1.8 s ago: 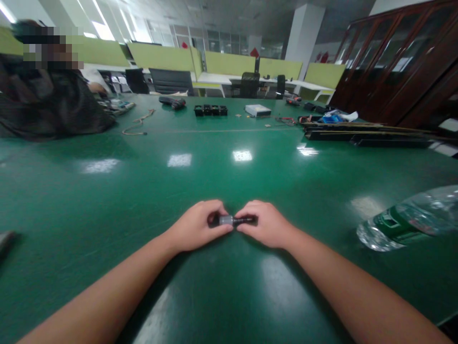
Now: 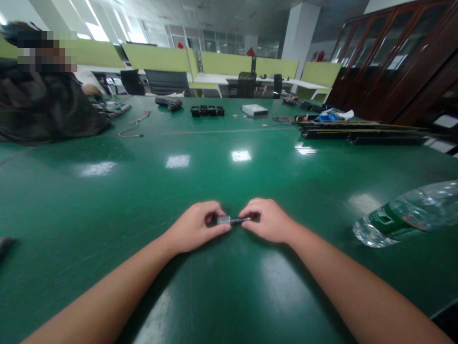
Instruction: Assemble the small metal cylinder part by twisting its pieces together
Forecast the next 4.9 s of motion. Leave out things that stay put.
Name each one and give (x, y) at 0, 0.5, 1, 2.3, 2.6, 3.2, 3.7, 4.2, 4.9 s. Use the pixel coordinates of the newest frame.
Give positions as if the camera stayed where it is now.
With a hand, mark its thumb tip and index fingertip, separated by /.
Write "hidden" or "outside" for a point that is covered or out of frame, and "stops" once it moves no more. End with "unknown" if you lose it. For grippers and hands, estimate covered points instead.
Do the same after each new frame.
small dark metal end piece: (246, 220) (250, 217) (255, 214) (248, 216) (241, 220) stops
right hand: (244, 224)/(239, 222) (246, 223)/(244, 220) (252, 221)/(250, 216) (244, 221)/(238, 218) (238, 225)/(232, 212) (238, 228)/(235, 223) (238, 227)/(234, 223) (240, 227)/(235, 223) (239, 228)/(239, 224)

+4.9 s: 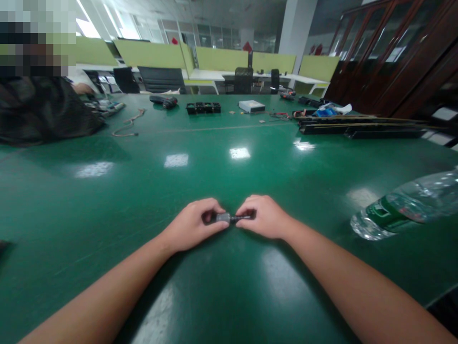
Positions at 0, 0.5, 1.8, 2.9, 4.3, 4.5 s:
small dark metal end piece: (242, 217) (246, 217) (254, 212) (240, 218) stops
right hand: (237, 225)/(236, 221) (242, 223)/(241, 220) (251, 218)/(250, 214) (236, 226)/(231, 218) (238, 226)/(235, 220) (237, 226)/(236, 219)

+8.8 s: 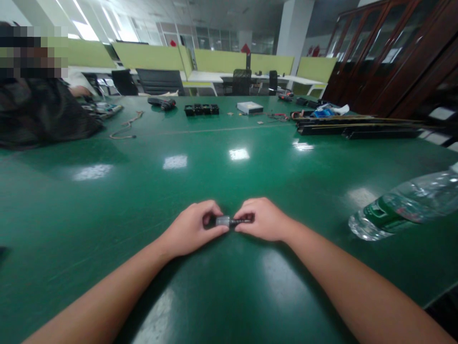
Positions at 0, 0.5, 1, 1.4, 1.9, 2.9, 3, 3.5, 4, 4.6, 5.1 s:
small dark metal end piece: (240, 221) (241, 220) (242, 219) (243, 220) (247, 217) (248, 217) (249, 216) (238, 221) stops
right hand: (237, 229)/(234, 224) (237, 227)/(236, 223) (238, 226)/(237, 223) (240, 225)/(239, 222) (244, 223)/(243, 219) (246, 223)/(245, 220) (246, 222)/(244, 219) (233, 227)/(232, 221) stops

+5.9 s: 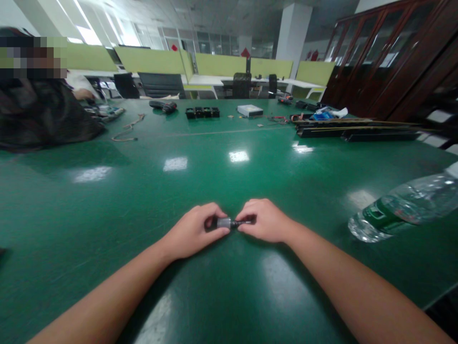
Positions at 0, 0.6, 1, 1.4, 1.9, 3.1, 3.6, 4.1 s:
small dark metal end piece: (242, 222) (243, 221) (244, 221) (251, 217) (253, 216) (240, 224) stops
right hand: (240, 228)/(236, 225) (241, 229)/(238, 225) (241, 228)/(240, 224) (250, 222)/(248, 220) (251, 222)/(249, 218) (236, 230)/(232, 226) (237, 229)/(233, 225) (239, 230)/(236, 226)

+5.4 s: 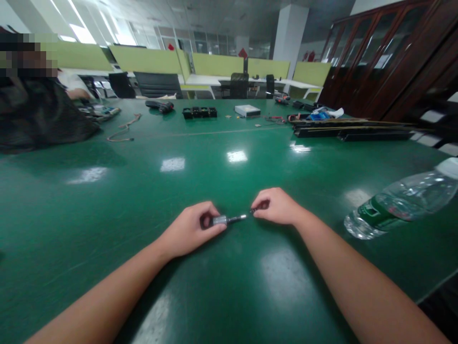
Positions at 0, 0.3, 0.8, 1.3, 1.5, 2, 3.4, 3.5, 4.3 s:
small dark metal end piece: (254, 210) (253, 213) (237, 224) (236, 224) (234, 223) (235, 223) (242, 221) (242, 221) (254, 212)
left hand: (226, 225)/(217, 223) (225, 226)/(218, 223) (222, 234)/(218, 222) (225, 230)/(220, 223) (226, 230)/(218, 225) stops
right hand: (255, 215)/(251, 212) (252, 220)/(248, 215) (236, 231)/(228, 222) (232, 231)/(229, 226) (231, 224)/(228, 225) (233, 229)/(229, 226) (240, 227)/(236, 224) (241, 227)/(237, 223) (256, 216)/(252, 214)

